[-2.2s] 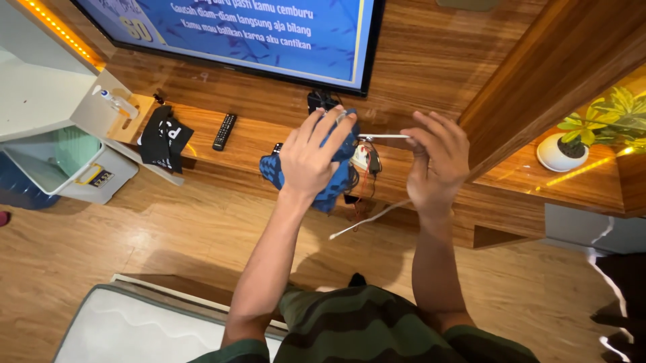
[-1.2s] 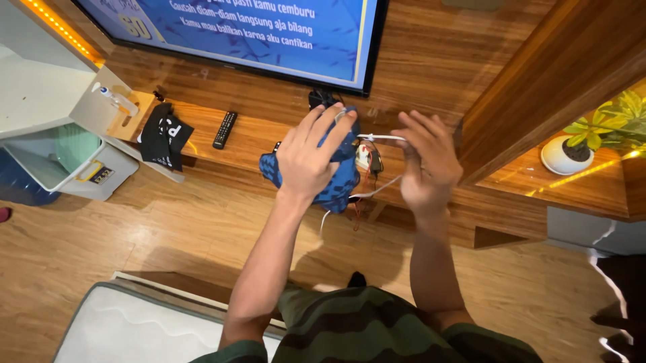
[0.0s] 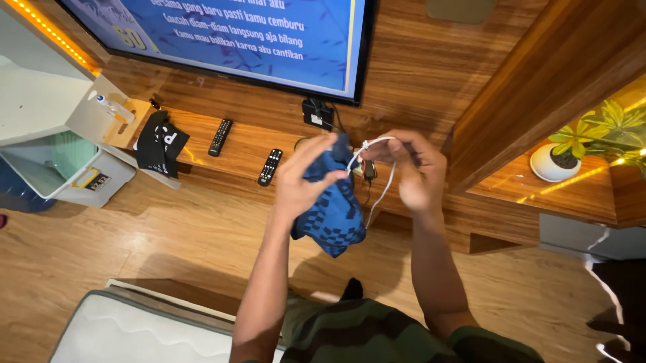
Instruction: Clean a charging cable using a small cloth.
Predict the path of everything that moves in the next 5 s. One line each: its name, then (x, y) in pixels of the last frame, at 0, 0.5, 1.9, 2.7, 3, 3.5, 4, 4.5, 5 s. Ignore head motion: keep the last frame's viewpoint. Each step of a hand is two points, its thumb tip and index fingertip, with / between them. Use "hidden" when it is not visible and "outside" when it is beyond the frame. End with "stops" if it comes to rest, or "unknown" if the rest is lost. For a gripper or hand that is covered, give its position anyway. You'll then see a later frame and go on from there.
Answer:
blue patterned cloth: (331, 207) (327, 210) (350, 212) (349, 216) (343, 215) stops
white charging cable with black adapter: (376, 141) (364, 139) (358, 142) (366, 164) (366, 165) (367, 165) (364, 173) stops
left hand: (346, 177)/(333, 138) (338, 174)/(324, 131) (362, 175)/(349, 148) (345, 178)/(340, 157) (343, 181)/(341, 158) (342, 184)/(342, 163) (339, 181)/(340, 159) (353, 185)/(347, 163) (352, 178)/(350, 162)
right hand: (395, 142)/(382, 138) (385, 139)/(373, 135) (371, 164)/(369, 145) (365, 171)/(369, 153) (354, 182)/(362, 149) (388, 162)/(367, 153) (373, 171)/(355, 168) (370, 175)/(364, 167) (377, 169)/(363, 156)

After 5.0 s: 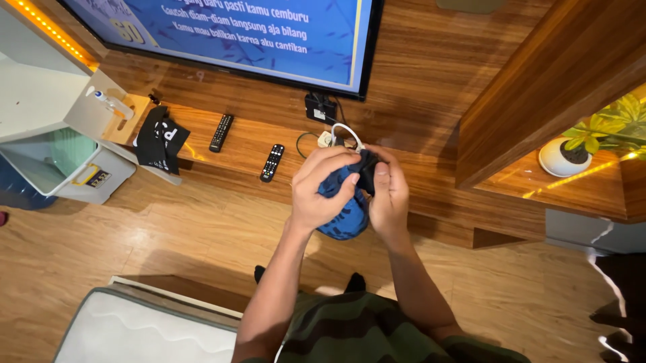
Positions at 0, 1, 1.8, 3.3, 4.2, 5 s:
blue patterned cloth: (345, 210) (352, 214) (354, 197) (341, 206) (289, 177) (347, 195)
white charging cable with black adapter: (368, 164) (378, 162) (398, 155) (384, 168) (344, 168) (383, 150)
left hand: (356, 173)/(354, 156) (355, 176)/(350, 158) (371, 195)/(362, 157) (364, 171)/(358, 145) (308, 172)/(308, 139) (357, 159)/(355, 126)
right hand: (381, 164)/(367, 150) (388, 168)/(374, 138) (409, 161)/(389, 145) (371, 180)/(387, 147) (345, 182)/(356, 159) (388, 162)/(397, 139)

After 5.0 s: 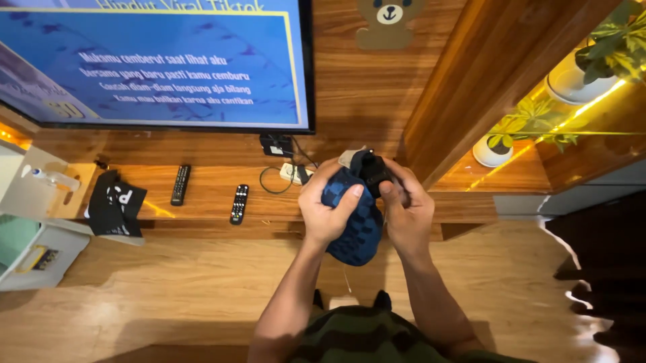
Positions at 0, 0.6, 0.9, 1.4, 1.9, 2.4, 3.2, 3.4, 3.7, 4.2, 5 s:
blue patterned cloth: (356, 220) (410, 212) (423, 217) (392, 215) (359, 219) (359, 216) (364, 216) (366, 217) (368, 218) (366, 216) (367, 221)
white charging cable with black adapter: (376, 173) (420, 164) (422, 157) (400, 160) (377, 165) (378, 159) (378, 159) (383, 162) (379, 161) (382, 164) (373, 161)
left hand: (358, 186)/(347, 159) (402, 177)/(397, 153) (420, 178)/(419, 159) (398, 181)/(398, 165) (360, 185)/(358, 167) (359, 183)/(353, 164) (363, 183)/(358, 164) (364, 183)/(360, 165) (366, 183)/(364, 164) (371, 184)/(369, 168) (364, 185)/(359, 164)
right hand: (383, 183)/(383, 162) (427, 179)/(425, 147) (431, 170)/(427, 144) (407, 178)/(405, 147) (386, 182)/(384, 159) (370, 180)/(382, 140) (381, 177)/(384, 147) (379, 182)/(382, 152) (386, 175)/(385, 148) (380, 184)/(387, 151) (385, 170)/(379, 154)

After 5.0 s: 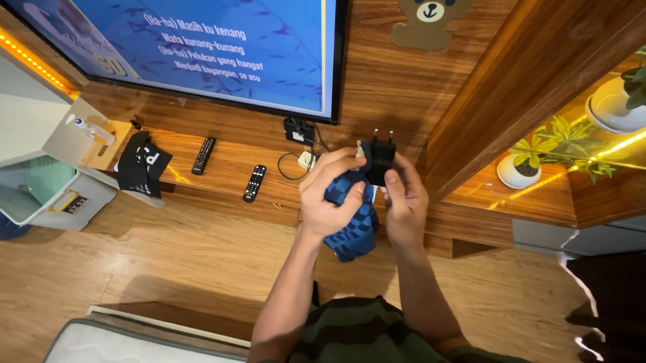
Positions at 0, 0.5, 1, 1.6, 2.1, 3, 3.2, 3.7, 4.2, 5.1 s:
blue patterned cloth: (355, 222) (349, 220) (348, 220) (375, 231) (410, 251) (447, 297) (449, 299) (431, 292) (396, 272) (367, 264)
white charging cable with black adapter: (381, 161) (372, 162) (369, 164) (385, 173) (412, 188) (445, 219) (449, 222) (436, 213) (410, 204) (403, 209)
left hand: (361, 184)/(359, 162) (350, 182)/(346, 160) (354, 183)/(352, 161) (372, 196)/(368, 172) (401, 214)/(396, 196) (445, 260)/(443, 243) (449, 263)/(446, 247) (428, 247)/(426, 227) (394, 230)/(390, 205) (385, 226)/(378, 214)
right hand: (390, 174)/(388, 155) (375, 180)/(384, 152) (378, 177)/(380, 153) (381, 194)/(386, 156) (414, 208)/(416, 172) (455, 243)/(442, 210) (447, 249)/(444, 218) (431, 236)/(437, 206) (400, 227)/(406, 195) (393, 225)/(397, 190)

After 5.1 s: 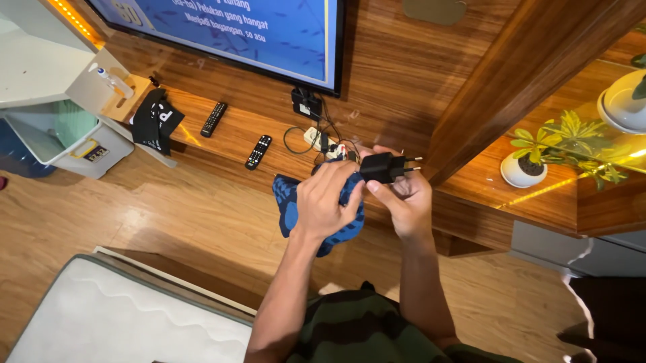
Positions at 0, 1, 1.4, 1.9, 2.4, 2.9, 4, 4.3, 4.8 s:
blue patterned cloth: (338, 214) (306, 200) (306, 200) (302, 201) (331, 205) (330, 205) (303, 197) (330, 204) (303, 201)
white charging cable with black adapter: (382, 167) (392, 159) (383, 169) (386, 162) (377, 161) (383, 158) (381, 164) stops
left hand: (361, 181)/(354, 167) (366, 164)/(361, 152) (373, 168)/(370, 157) (350, 161)/(350, 149) (351, 157)/(351, 146) (348, 154)/(348, 143) (367, 161)/(367, 149) (354, 159)/(354, 148) (359, 162)/(360, 151)
right hand: (371, 184)/(379, 150) (384, 160)/(398, 138) (376, 168)/(372, 149) (398, 160)/(392, 147) (386, 165)/(382, 140) (403, 163)/(394, 135) (385, 164)/(378, 141) (401, 163)/(392, 138) (386, 166)/(381, 142)

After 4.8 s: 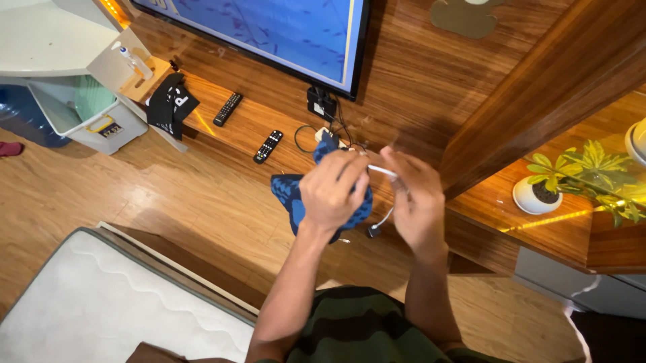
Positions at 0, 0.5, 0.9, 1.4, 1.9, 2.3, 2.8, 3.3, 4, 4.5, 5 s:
blue patterned cloth: (303, 200) (306, 203) (342, 215) (345, 216) (368, 216) (384, 217) (387, 221) (351, 197) (298, 186) (300, 187) (334, 207)
white charging cable with black adapter: (385, 171) (384, 169) (385, 174) (384, 179) (405, 183) (426, 189) (423, 192) (388, 171) (372, 166) (372, 168) (376, 171)
left hand: (363, 168)/(365, 157) (365, 170)/(369, 153) (367, 174)/(366, 164) (370, 172)/(372, 159) (390, 175)/(391, 163) (412, 181)/(414, 170) (409, 183)/(412, 172) (366, 162)/(367, 151) (345, 159)/(348, 149) (348, 160)/(352, 150) (369, 186)/(363, 159)
right hand: (390, 175)/(388, 151) (395, 172)/(388, 156) (393, 173)/(388, 160) (392, 178)/(383, 155) (410, 187)/(407, 161) (426, 191)/(423, 171) (419, 191)/(419, 170) (393, 178)/(392, 154) (382, 171)/(377, 153) (378, 174)/(374, 154) (377, 171)/(372, 153)

